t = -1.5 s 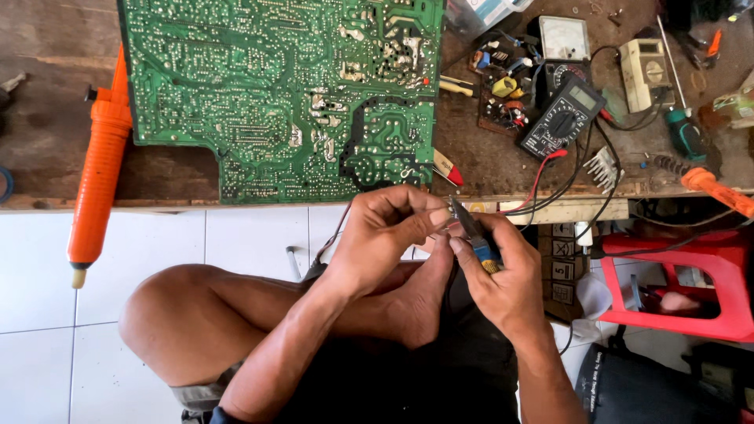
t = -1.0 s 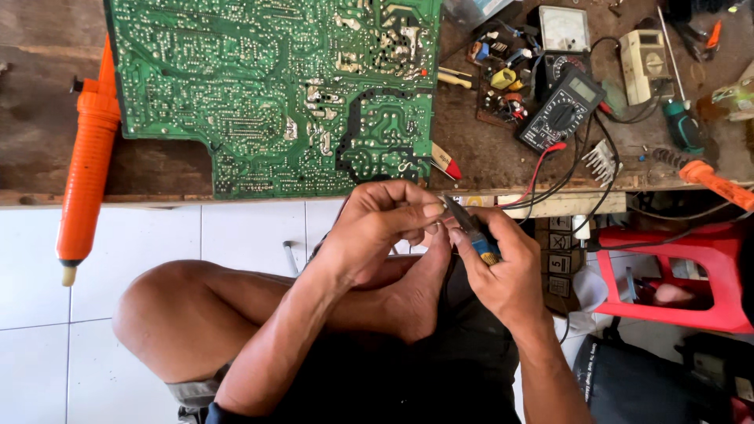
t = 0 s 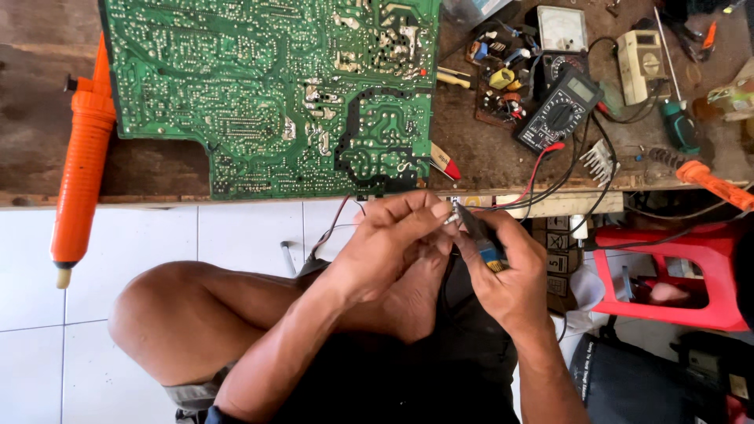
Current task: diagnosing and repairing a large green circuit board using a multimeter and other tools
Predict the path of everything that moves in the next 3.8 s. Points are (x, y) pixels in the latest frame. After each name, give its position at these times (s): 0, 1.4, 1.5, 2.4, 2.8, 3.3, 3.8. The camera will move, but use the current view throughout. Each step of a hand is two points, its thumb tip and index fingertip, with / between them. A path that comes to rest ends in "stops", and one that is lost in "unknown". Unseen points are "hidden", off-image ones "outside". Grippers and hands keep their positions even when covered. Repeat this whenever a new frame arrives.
blue and yellow handled pliers: (481, 239) (513, 164) (513, 164) (470, 145) (544, 184) (431, 325) (416, 318)
small electronic component: (454, 213) (433, 231) (436, 250) (338, 289) (351, 293) (362, 312) (358, 326)
left hand: (445, 211)/(447, 224) (427, 231)/(422, 222) (427, 248)/(423, 241) (337, 297)/(338, 280) (343, 294)/(348, 287) (354, 318)/(357, 315) (350, 335)/(352, 333)
right hand: (458, 230)/(466, 219) (455, 234)/(450, 216) (453, 260)/(446, 248) (466, 163)/(485, 130) (523, 197)/(521, 179) (408, 313)/(416, 272) (412, 291)/(401, 276)

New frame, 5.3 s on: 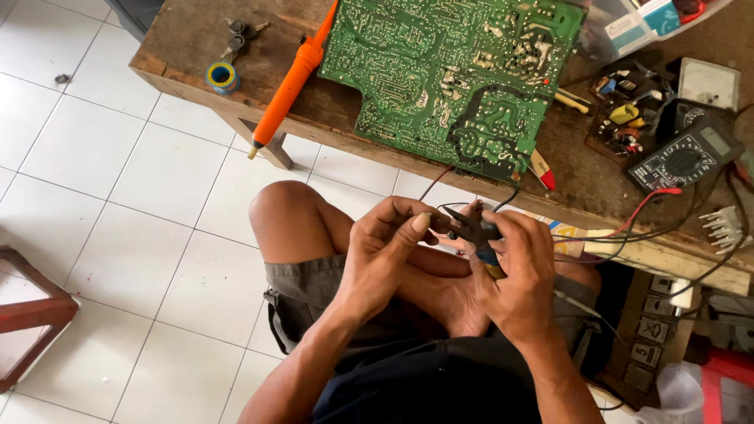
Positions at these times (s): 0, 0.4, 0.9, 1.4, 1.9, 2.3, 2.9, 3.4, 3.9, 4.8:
blue and yellow handled pliers: (482, 244) (482, 246) (484, 247) (468, 255) (465, 256) (464, 258) (485, 252) (487, 253) stops
small electronic component: (434, 220) (434, 218) (445, 224) (437, 211) (441, 221) (433, 204) (448, 216) (451, 221) (450, 218) (443, 221)
left hand: (429, 214)/(437, 214) (418, 209)/(426, 208) (437, 221)/(440, 214) (419, 214)/(437, 208) (446, 226)/(446, 220) (426, 204)/(435, 208) (439, 221)/(442, 215) (445, 223)/(447, 217) (443, 220)/(449, 217) (442, 215)/(449, 241)
right hand: (465, 242)/(486, 215) (469, 245)/(484, 215) (467, 249)/(482, 219) (445, 276)/(435, 237) (443, 279)/(443, 234) (446, 284)/(437, 244) (468, 261)/(480, 238) (470, 255)/(478, 237) (473, 253)/(479, 237) (477, 257)/(478, 242)

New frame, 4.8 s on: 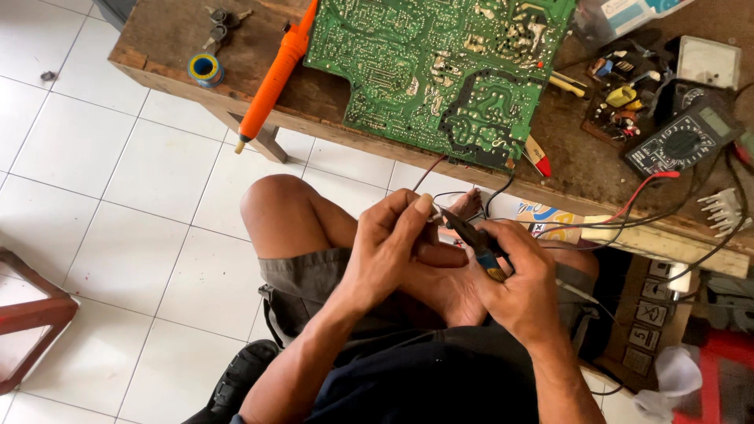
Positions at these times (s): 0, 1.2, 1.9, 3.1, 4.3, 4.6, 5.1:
small electronic component: (435, 211) (447, 211) (442, 211) (449, 210) stops
left hand: (432, 204)/(441, 231) (439, 213)/(444, 216) (430, 208)/(435, 228) (442, 209)/(441, 204) (440, 208)/(448, 206) (441, 213)/(449, 214) (443, 214)/(447, 216)
right hand: (471, 246)/(472, 231) (469, 246)/(473, 231) (466, 249)/(470, 231) (470, 249)/(476, 229) (476, 238)/(487, 217) (479, 237)/(489, 217) (490, 238)/(493, 219)

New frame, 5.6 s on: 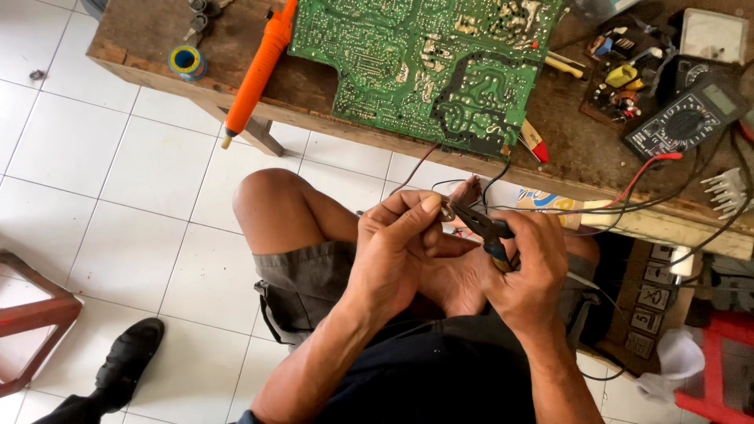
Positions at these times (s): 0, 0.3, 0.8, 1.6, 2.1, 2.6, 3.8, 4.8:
blue and yellow handled pliers: (491, 234) (493, 231) (496, 226) (492, 230) (588, 168) (577, 139) (586, 142) (586, 142)
small electronic component: (447, 208) (455, 206) (453, 195) (469, 207) hidden hidden hidden hidden
orange desoldering pump: (270, 53) (270, 53) (270, 53) (270, 53) (270, 53) (270, 53) (269, 44) (243, 24)
large green circuit board: (426, 39) (426, 39) (426, 39) (426, 39) (426, 39) (430, 29) (436, 53) (433, 52)
left hand: (436, 203)/(441, 207) (446, 200)/(449, 203) (445, 191)/(451, 194) (464, 202)/(464, 209) (348, 131)/(351, 134) (352, 109)/(352, 112) (288, 56)/(285, 61) (456, 31)/(458, 31)
right hand: (489, 231)/(491, 212) (490, 230)/(501, 210) (488, 224)/(504, 207) (484, 229)/(495, 213) (569, 177)/(610, 157) (568, 138)/(594, 121) (557, 129)/(561, 117) (561, 117)/(570, 105)

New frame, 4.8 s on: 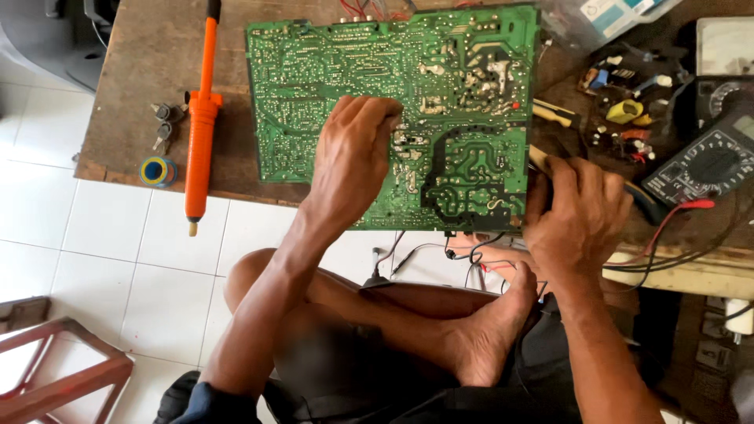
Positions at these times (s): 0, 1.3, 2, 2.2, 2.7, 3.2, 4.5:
blue and yellow handled pliers: (589, 173) (589, 173) (589, 173) (589, 173) (589, 173) (589, 173) (531, 266)
small electronic component: hidden hidden hidden (412, 135) (391, 209) (408, 242) (441, 255)
left hand: (394, 117)/(398, 115) (406, 118)/(413, 121) (404, 116)/(409, 123) (406, 137)/(403, 130) (383, 209)/(382, 208) (400, 240)/(397, 231) (430, 247)/(436, 252)
right hand: (540, 175)/(549, 161) (549, 178)/(554, 161) (546, 180)/(555, 161) (547, 180)/(555, 160) (550, 192)/(556, 174) (424, 254)/(423, 227) (485, 288)/(509, 236)

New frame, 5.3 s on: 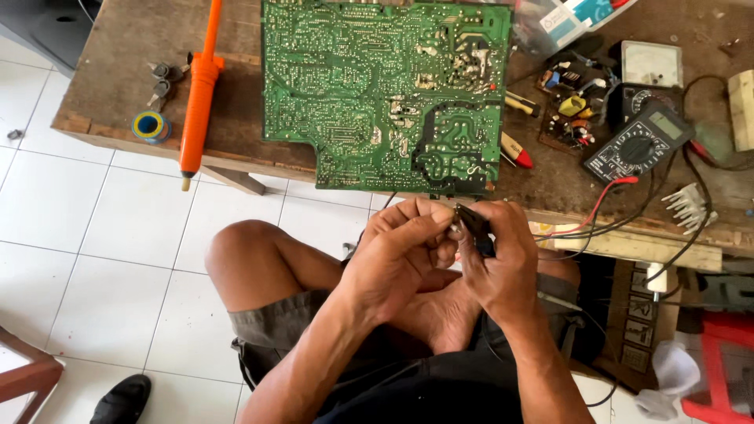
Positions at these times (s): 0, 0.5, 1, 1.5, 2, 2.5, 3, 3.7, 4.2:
blue and yellow handled pliers: (478, 232) (492, 235) (494, 231) (547, 165) (542, 167) stops
small electronic component: (456, 221) (480, 227) (473, 220) (390, 97) (409, 89) hidden hidden hidden hidden
left hand: (446, 214)/(446, 219) (470, 225)/(473, 233) (460, 213)/(459, 224) (387, 104)/(386, 97) (405, 84)/(405, 86) (407, 90)/(408, 91) (406, 86)/(409, 93) (405, 87)/(409, 85) (406, 88)/(410, 83)
right hand: (460, 220)/(464, 211) (475, 238)/(488, 222) (479, 230)/(495, 213) (546, 171)/(561, 151) (545, 175)/(558, 144) stops

